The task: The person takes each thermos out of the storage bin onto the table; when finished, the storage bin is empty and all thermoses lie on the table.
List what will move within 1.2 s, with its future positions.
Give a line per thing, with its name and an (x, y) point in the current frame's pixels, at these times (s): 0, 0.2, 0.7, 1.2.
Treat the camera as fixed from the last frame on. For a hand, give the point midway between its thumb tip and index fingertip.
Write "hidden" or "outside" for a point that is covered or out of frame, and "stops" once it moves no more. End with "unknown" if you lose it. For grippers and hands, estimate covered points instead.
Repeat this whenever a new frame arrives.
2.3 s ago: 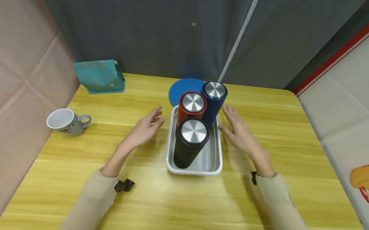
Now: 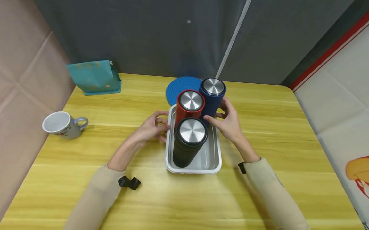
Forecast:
blue thermos: (211, 101) (212, 98) (216, 91) (226, 79)
right hand: (210, 105) (211, 103) (216, 93) (227, 81)

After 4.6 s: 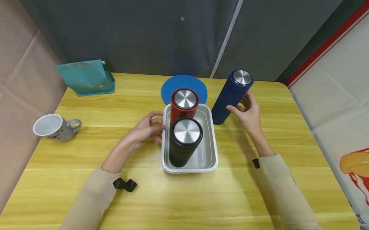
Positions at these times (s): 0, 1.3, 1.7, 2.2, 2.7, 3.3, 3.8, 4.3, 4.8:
black thermos: (184, 142) (184, 142) (184, 142) (184, 142) (185, 142) (185, 143) (191, 135) (197, 129) (203, 126)
right hand: (234, 97) (225, 128) (201, 144) (189, 145) (187, 145) (187, 146) (194, 137) (200, 133) (205, 129)

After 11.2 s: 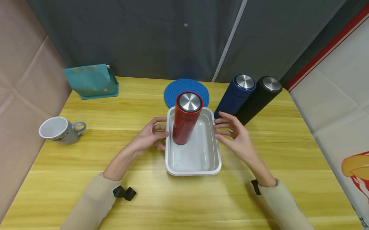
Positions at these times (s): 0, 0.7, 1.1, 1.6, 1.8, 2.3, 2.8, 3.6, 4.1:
red thermos: (186, 118) (186, 118) (186, 118) (186, 118) (186, 119) (185, 120) (190, 118) (197, 117) (203, 115)
right hand: (218, 125) (195, 121) (189, 118) (189, 118) (188, 119) (187, 120) (192, 119) (198, 119) (206, 117)

